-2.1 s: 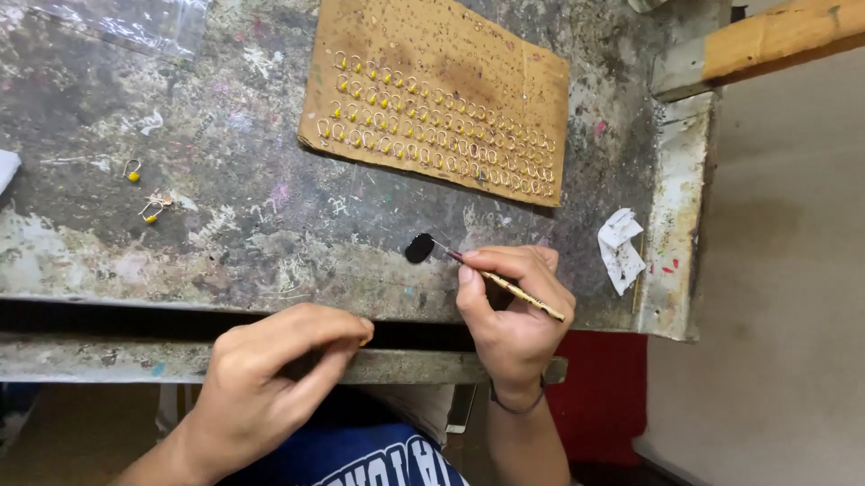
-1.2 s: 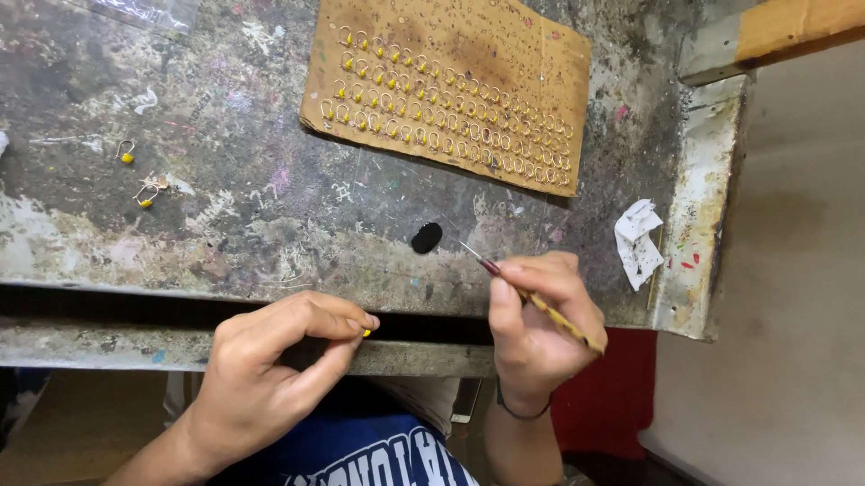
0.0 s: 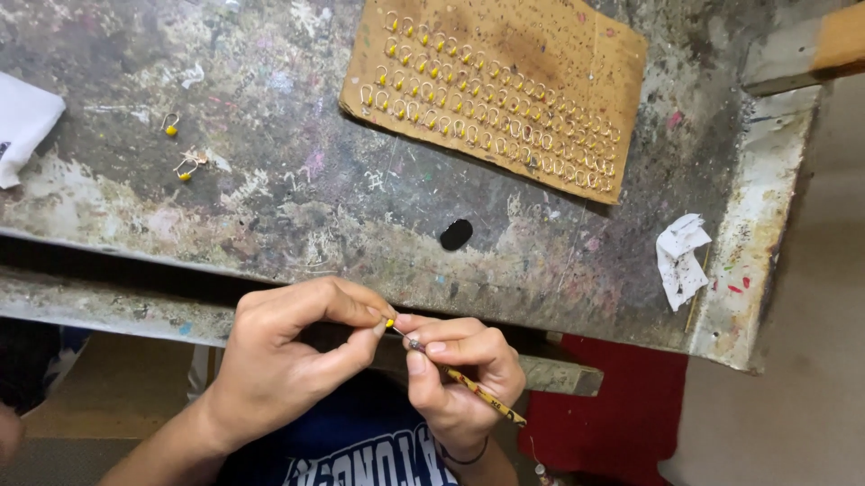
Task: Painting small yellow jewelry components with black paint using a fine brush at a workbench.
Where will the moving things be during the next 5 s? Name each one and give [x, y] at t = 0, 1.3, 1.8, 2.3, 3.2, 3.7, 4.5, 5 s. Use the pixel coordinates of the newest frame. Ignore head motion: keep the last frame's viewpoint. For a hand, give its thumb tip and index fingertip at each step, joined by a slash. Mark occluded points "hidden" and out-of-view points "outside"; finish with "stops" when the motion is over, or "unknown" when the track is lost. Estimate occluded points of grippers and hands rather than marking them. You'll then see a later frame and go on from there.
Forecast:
fine paintbrush with patterned handle: [462, 378] [459, 378] [456, 378] [455, 377] [453, 379] [566, 308] [538, 397] [461, 373]
right hand: [412, 350]/[434, 355] [411, 349]/[431, 355] [410, 347]/[432, 353] [408, 348]/[429, 353] [404, 351]/[426, 354] [516, 267]/[522, 266] [497, 364]/[512, 360] [410, 346]/[429, 351]

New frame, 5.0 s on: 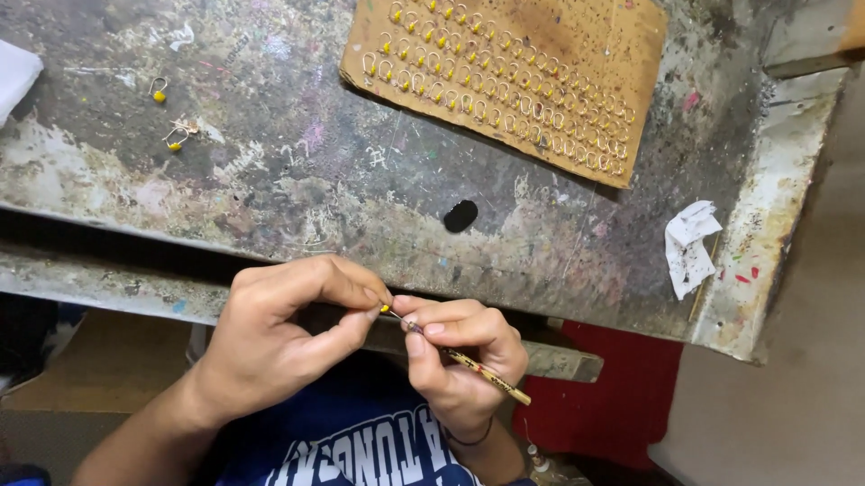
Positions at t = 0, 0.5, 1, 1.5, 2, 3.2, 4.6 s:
fine paintbrush with patterned handle: [462, 359] [460, 356] [460, 356] [460, 357] [559, 316] [466, 366] [457, 359]
right hand: [411, 332]/[430, 337] [408, 330]/[428, 336] [408, 329]/[428, 334] [407, 329]/[427, 334] [512, 266]/[517, 268] [422, 344]/[448, 347] [413, 336]/[437, 339]

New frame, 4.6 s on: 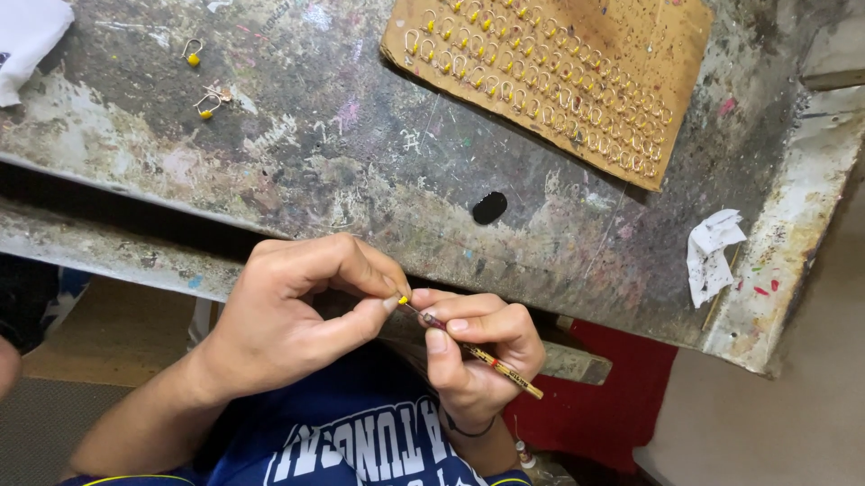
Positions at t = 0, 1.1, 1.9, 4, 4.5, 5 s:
fine paintbrush with patterned handle: [478, 354] [478, 357] [484, 361] [668, 367] [669, 368] [656, 373]
right hand: [434, 327]/[458, 333] [434, 331]/[457, 336] [444, 338]/[470, 341] [646, 326]/[658, 331] [647, 327]/[658, 333] [635, 329]/[647, 335]

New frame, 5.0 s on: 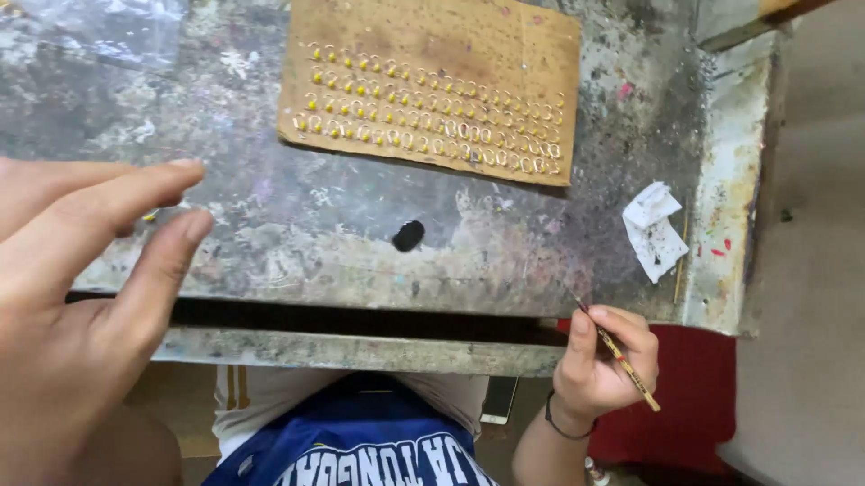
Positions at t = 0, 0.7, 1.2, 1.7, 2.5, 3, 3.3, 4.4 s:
fine paintbrush with patterned handle: [615, 351] [608, 346] [612, 347] [515, 308] [485, 268] [516, 338] [414, 374] [407, 364]
yellow jewelry piece with wire hook: hidden hidden hidden [254, 278] [319, 323] stops
left hand: [195, 198]/[193, 165] [212, 224]/[217, 202] [257, 253]/[243, 234] [259, 281]/[250, 295] [318, 334]/[315, 335] [319, 321]/[315, 331] [315, 325]/[311, 331] [319, 320]/[306, 333]
right hand: [585, 312]/[601, 316] [582, 306]/[598, 312] [585, 308]/[603, 313] [476, 276]/[480, 279] [449, 247]/[451, 247] [475, 302]/[488, 302] [370, 348]/[393, 353] [360, 339]/[382, 347]

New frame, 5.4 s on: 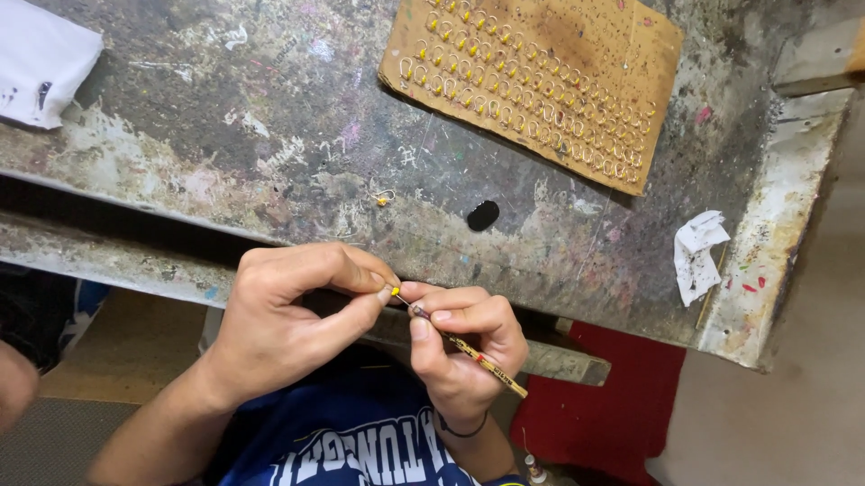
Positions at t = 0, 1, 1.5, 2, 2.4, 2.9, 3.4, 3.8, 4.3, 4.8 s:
fine paintbrush with patterned handle: [466, 348] [565, 280] [562, 270] [476, 355] [468, 347] [468, 345] [466, 344] [479, 351] [570, 272] [565, 270]
right hand: [415, 317]/[442, 326] [529, 242]/[529, 244] [523, 235]/[524, 235] [424, 325]/[451, 331] [416, 318]/[438, 328] [414, 316]/[437, 324] [414, 315]/[436, 323] [432, 320]/[452, 324] [528, 231]/[529, 233] [523, 230]/[524, 232]

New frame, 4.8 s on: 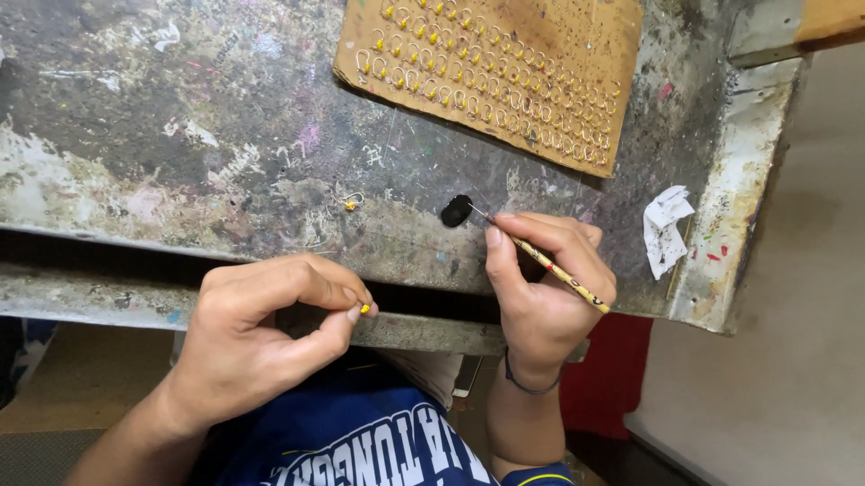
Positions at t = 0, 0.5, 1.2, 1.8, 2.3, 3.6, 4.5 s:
fine paintbrush with patterned handle: [543, 261] [462, 359] [450, 354] stops
right hand: [499, 223]/[500, 226] [412, 334]/[438, 336] [400, 332]/[420, 337] stops

